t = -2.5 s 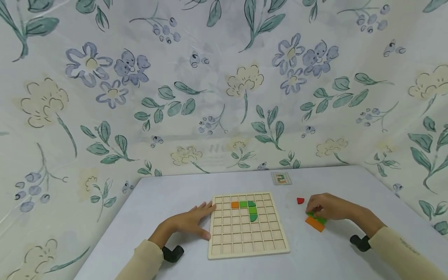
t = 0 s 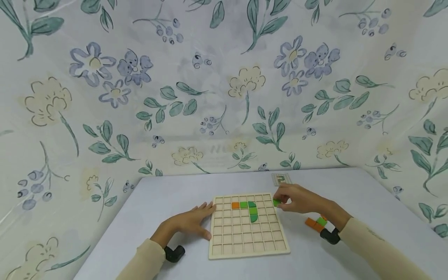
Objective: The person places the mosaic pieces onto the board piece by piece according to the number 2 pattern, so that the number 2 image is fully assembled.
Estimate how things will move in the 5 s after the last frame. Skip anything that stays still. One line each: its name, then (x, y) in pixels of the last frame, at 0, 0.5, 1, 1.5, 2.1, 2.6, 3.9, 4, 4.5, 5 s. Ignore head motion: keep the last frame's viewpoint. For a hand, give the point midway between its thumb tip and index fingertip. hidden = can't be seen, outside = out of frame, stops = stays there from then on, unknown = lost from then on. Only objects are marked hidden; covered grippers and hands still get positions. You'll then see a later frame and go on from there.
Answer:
light green square tile: (277, 203) (261, 203) (249, 207) (245, 209) (245, 213) (245, 217) stops
right hand: (264, 204) (248, 205) (237, 207) (233, 211) (233, 214) (233, 217) (232, 220) (232, 220) (232, 221) (236, 211)

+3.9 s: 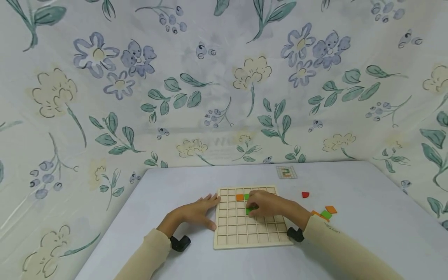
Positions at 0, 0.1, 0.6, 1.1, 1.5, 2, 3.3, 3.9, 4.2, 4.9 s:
right hand: (236, 212) (236, 212) (236, 213) (240, 203) (263, 192) (290, 190) (289, 197) stops

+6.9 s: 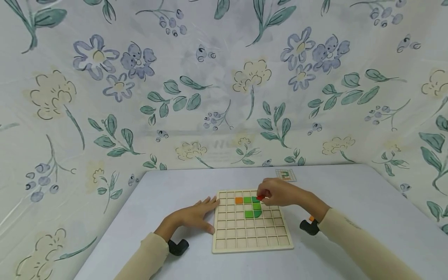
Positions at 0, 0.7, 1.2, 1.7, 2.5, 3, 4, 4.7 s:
red quarter-circle tile: (260, 198) (247, 204) (240, 208) (240, 214) stops
right hand: (249, 199) (236, 205) (230, 209) (229, 215) (228, 217) (227, 217) (229, 218) (239, 209)

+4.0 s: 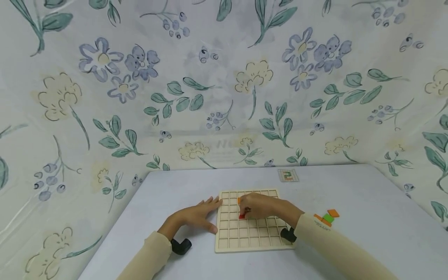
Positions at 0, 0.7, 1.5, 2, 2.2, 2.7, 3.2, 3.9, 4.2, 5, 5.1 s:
light green square tile: (328, 219) (328, 219) (328, 219) (328, 219) (328, 219) (328, 218) (329, 220) (328, 217) (328, 215) (317, 210) (315, 209)
right hand: (232, 217) (241, 209) (288, 208) (317, 216) (318, 218) (314, 218) (315, 220) (315, 218) (315, 216) (303, 210) (301, 209)

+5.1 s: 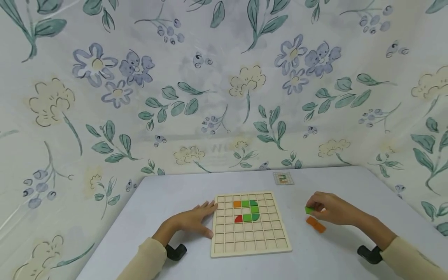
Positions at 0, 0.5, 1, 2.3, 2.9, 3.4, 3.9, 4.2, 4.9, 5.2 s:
light green square tile: (309, 211) (297, 205) (284, 204) (251, 209) (242, 214) (240, 218) (239, 221) (238, 223) (238, 227) (238, 227)
right hand: (296, 211) (284, 205) (272, 204) (239, 210) (230, 215) (227, 218) (227, 222) (225, 225) stops

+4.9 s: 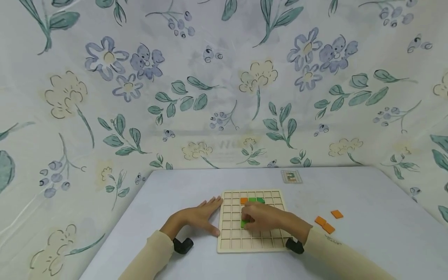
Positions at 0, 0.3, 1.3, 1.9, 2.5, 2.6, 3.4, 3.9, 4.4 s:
right hand: (232, 224) (232, 224) (232, 225) (239, 218) (273, 205) (280, 206) (316, 208) (324, 210) (323, 215)

